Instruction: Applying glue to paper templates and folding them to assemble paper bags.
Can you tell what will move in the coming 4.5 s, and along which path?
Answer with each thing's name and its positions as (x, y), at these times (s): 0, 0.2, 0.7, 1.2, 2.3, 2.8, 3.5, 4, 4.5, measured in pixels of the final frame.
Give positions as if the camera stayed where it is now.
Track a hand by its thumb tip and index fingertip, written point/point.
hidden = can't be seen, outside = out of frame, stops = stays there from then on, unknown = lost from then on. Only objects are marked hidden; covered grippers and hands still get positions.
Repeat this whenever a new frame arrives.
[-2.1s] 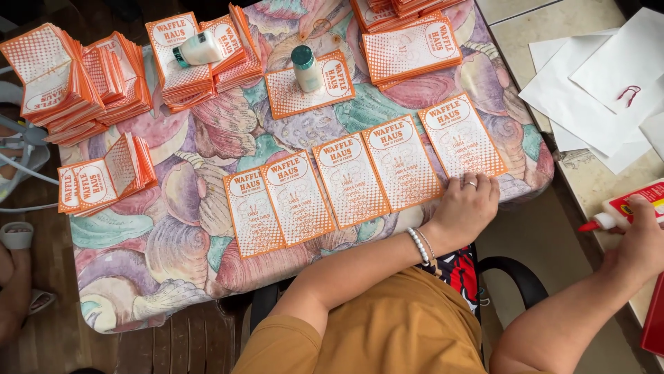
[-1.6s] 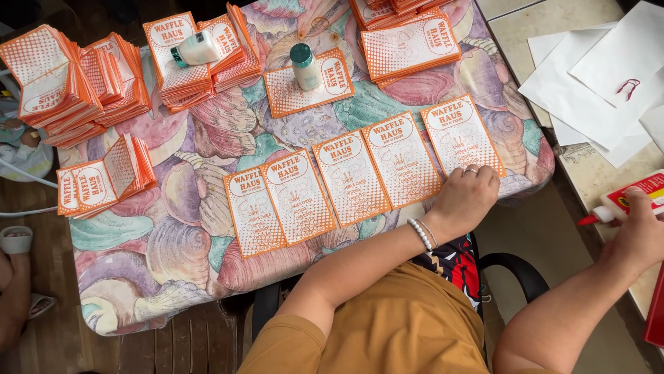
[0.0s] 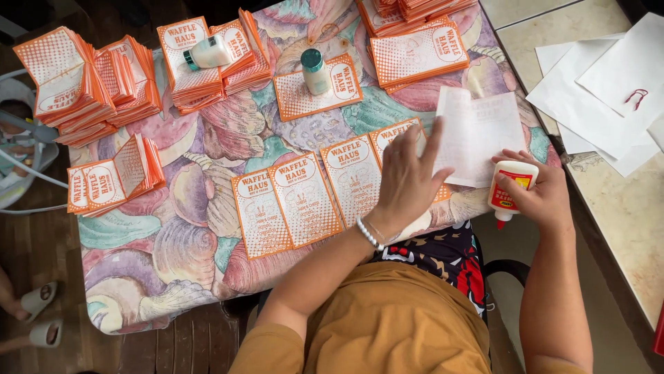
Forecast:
white glue bottle with red label: (509, 190) (500, 197) (528, 190) (602, 196) (504, 193) (510, 192) (511, 194) (524, 192) (529, 188)
left hand: (452, 169)/(439, 121) (467, 154)/(486, 136) (453, 183)/(461, 160) (448, 191)/(459, 165) (444, 198)/(455, 164) stops
right hand: (500, 175)/(496, 164) (487, 188)/(484, 166) (516, 176)/(505, 167) (558, 193)/(594, 198) (486, 183)/(521, 182) (495, 177)/(521, 184) (499, 178)/(526, 184) (513, 174)/(541, 186) (520, 173)/(548, 182)

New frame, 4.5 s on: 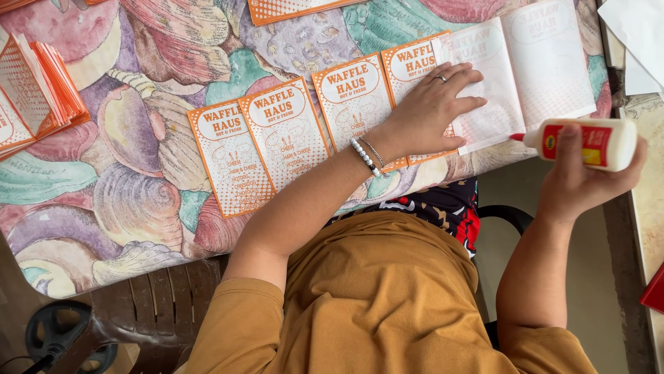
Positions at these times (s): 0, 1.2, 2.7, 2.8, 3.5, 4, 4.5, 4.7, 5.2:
white glue bottle with red label: (581, 142) (585, 141) (642, 159) (626, 158) (523, 154) (538, 152) (554, 151) (561, 149) (579, 145)
Waffle Haus paper bag template: (515, 75) (514, 77) (499, 69) (502, 70) (498, 71) stops
left hand: (461, 143)/(483, 104) (460, 143)/(482, 103) (478, 133)/(496, 106) (479, 131)/(496, 107) (453, 149)/(469, 115) stops
right hand: (575, 121)/(609, 136) (586, 120)/(628, 137) (644, 146)/(647, 161) (613, 143)/(647, 157) (502, 139)/(539, 148) (516, 135)/(555, 142) (536, 133)/(590, 139) (542, 128)/(583, 139) (561, 126)/(623, 134)

